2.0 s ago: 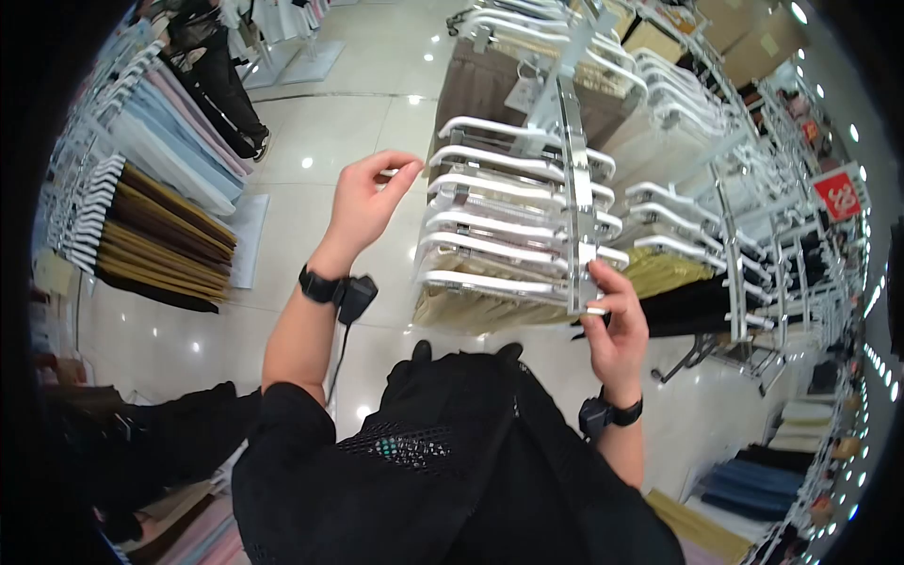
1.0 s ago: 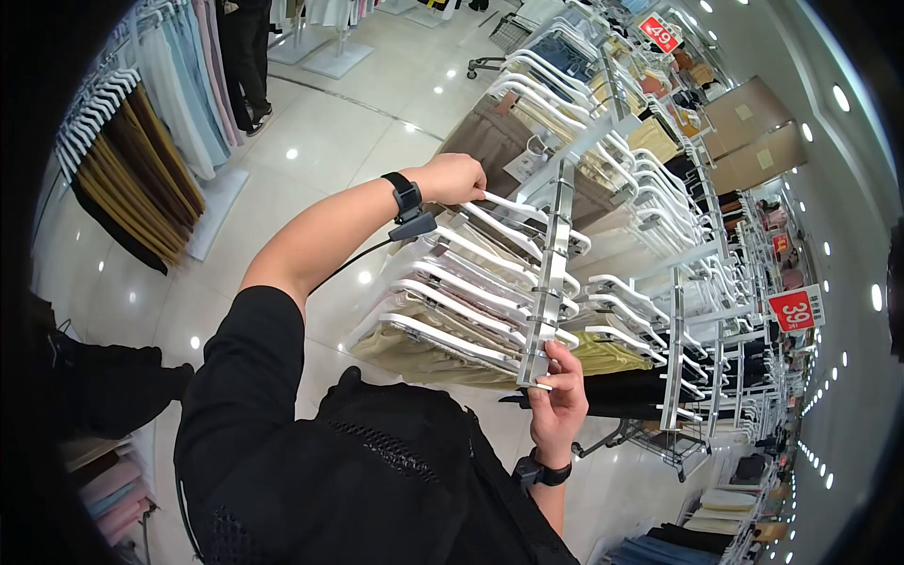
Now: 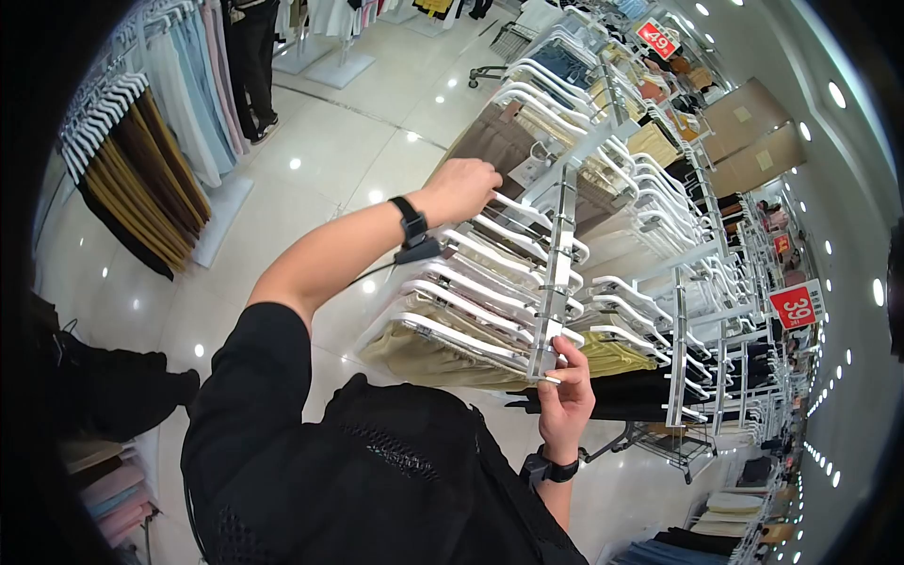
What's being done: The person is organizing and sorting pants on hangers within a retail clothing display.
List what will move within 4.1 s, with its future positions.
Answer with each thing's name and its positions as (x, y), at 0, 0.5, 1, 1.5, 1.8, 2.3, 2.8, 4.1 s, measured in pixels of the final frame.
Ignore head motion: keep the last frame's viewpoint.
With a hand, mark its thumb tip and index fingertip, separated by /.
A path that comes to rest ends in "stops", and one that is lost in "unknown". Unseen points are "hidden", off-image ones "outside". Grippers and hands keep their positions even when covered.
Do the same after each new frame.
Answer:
left hand: (490, 199)/(486, 194) (478, 232)/(476, 226) (484, 222)/(485, 212) (463, 252)/(465, 246) (466, 246)/(466, 239) (466, 249)/(469, 241) (455, 261)/(460, 247) (439, 304)/(447, 292)

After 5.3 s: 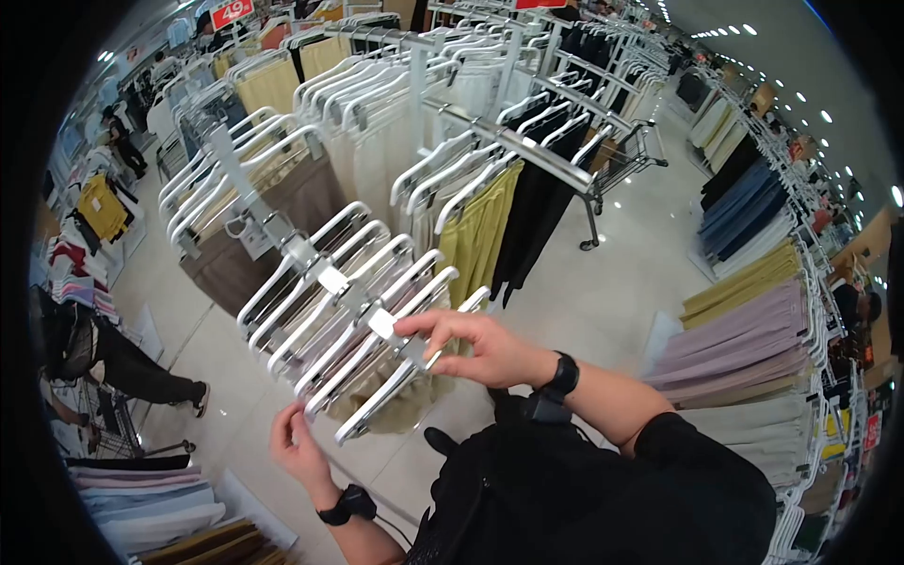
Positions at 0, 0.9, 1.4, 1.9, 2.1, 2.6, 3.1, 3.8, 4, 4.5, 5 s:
pale pink shorts on white hanger: (370, 353) (329, 355) hidden hidden hidden hidden hidden hidden hidden hidden hidden
left hand: (285, 416)/(290, 413) (477, 463)/(469, 469) (529, 362)/(524, 367) (527, 319)/(519, 319) (527, 293)/(523, 297) (531, 288)/(522, 289) (563, 262)/(562, 270) (544, 318)/(535, 316) (541, 304)/(540, 309) (557, 323)/(557, 329) (567, 275)/(569, 280)
right hand: (425, 372)/(423, 361) (625, 436)/(627, 437) (621, 430)/(618, 432) (635, 382)/(633, 384) (641, 338)/(640, 341) (638, 319)/(636, 323) (643, 271)/(640, 273) (628, 263)/(626, 266) (623, 258)/(622, 260) (578, 196)/(574, 198) (595, 212)/(594, 216)

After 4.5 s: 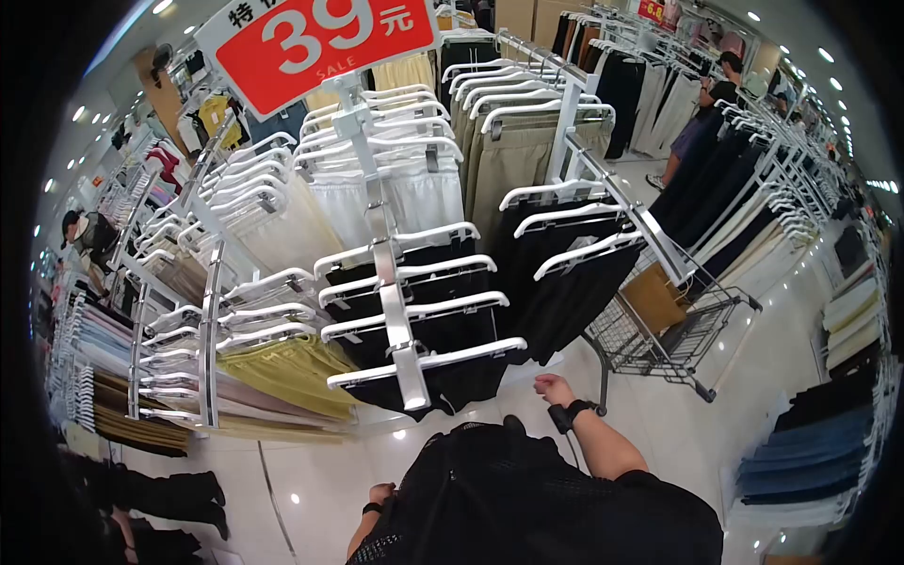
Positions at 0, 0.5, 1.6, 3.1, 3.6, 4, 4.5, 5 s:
bunch of black shorts on white hangers: (424, 332) (424, 332) (424, 332) (419, 329) (462, 353) (519, 416) (604, 416) (661, 350)
left hand: (396, 481)/(396, 484) (431, 455)/(434, 460) (442, 515)/(446, 519) (412, 490)/(412, 494) (406, 496)/(406, 499) (426, 494)/(427, 496) (433, 483)/(433, 484) (499, 460)/(498, 464)
right hand: (532, 380)/(532, 377) (573, 401)/(571, 403) (532, 318)/(526, 311) (446, 286)/(442, 271) (492, 322)/(489, 305) (579, 420)/(574, 401) (694, 418)/(696, 403) (746, 364)/(750, 348)

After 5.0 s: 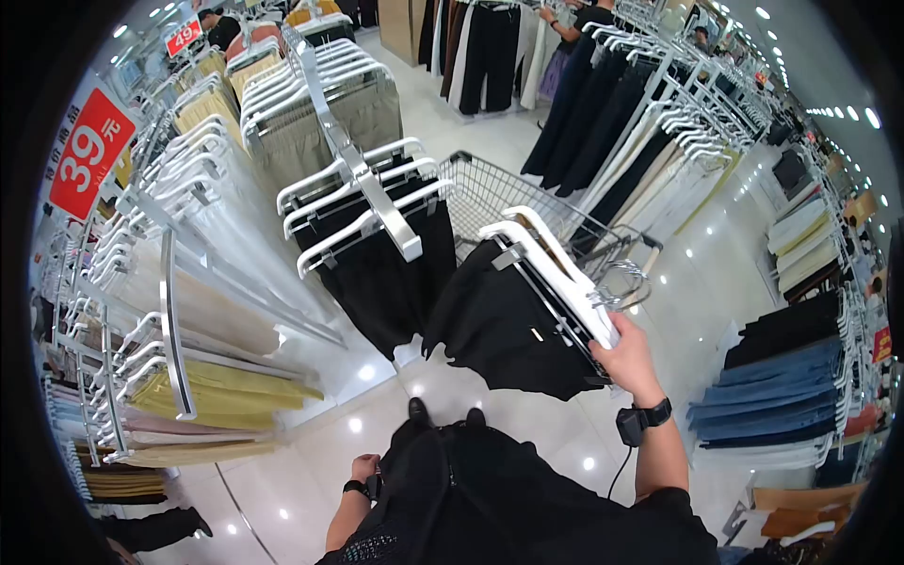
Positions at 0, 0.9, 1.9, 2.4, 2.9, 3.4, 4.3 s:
bunch of black shorts on white hangers: (516, 322) (549, 299) (544, 297) (544, 375) stops
left hand: (377, 453)/(379, 457) (367, 398)/(365, 404) (378, 412)/(380, 416) (399, 414)/(401, 420) (408, 458)/(410, 462) (406, 476)/(408, 479) (397, 485)/(399, 488)
right hand: (598, 340)/(606, 317) (648, 298)/(649, 305) (645, 311)/(659, 301) (561, 356)/(567, 350) (550, 355)/(560, 349) (558, 362)/(570, 357) (566, 434)/(578, 432)

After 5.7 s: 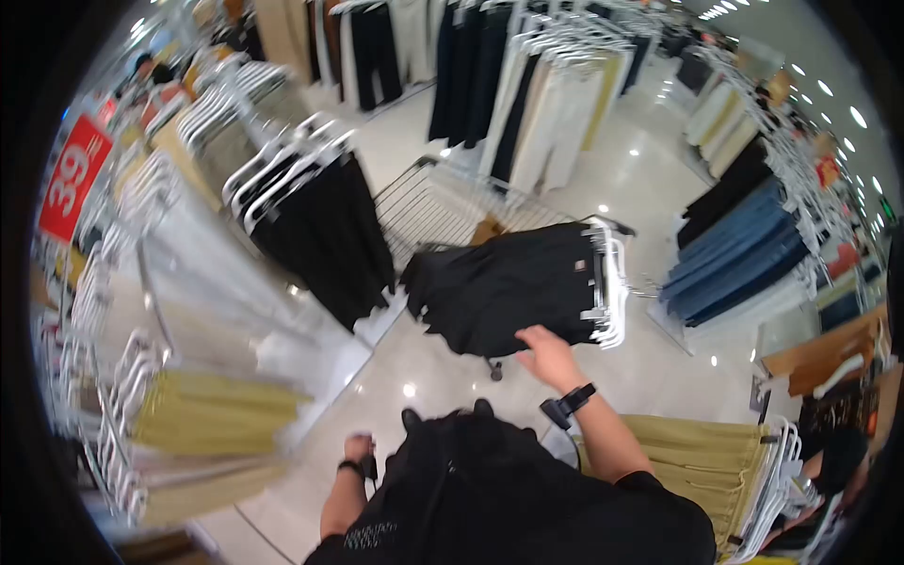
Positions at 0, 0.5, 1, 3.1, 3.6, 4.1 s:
left hand: (370, 418)/(371, 421) (311, 363)/(315, 360) (207, 407)/(207, 392) unknown
right hand: (528, 342)/(529, 323) (500, 275)/(494, 250) (519, 247)/(509, 215) unknown

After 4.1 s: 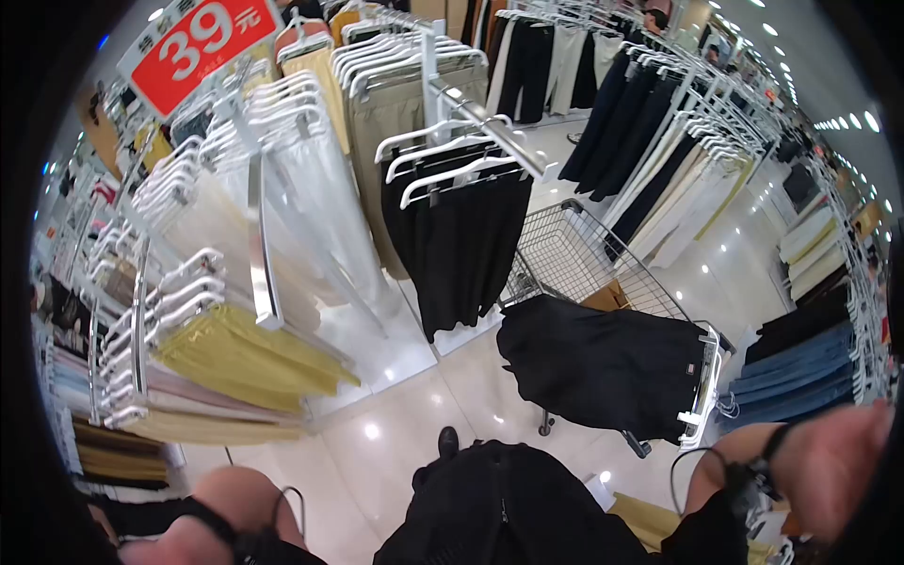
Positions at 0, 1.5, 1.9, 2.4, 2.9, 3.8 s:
bunch of black shorts on white hangers: (605, 367) (605, 367) (605, 367) (623, 359) (615, 362) (613, 366)
right hand: (840, 488)/(870, 427) (679, 402)/(698, 397) (681, 391)/(690, 397) (695, 402)/(718, 403) (692, 404)/(695, 407) (689, 404)/(686, 405)

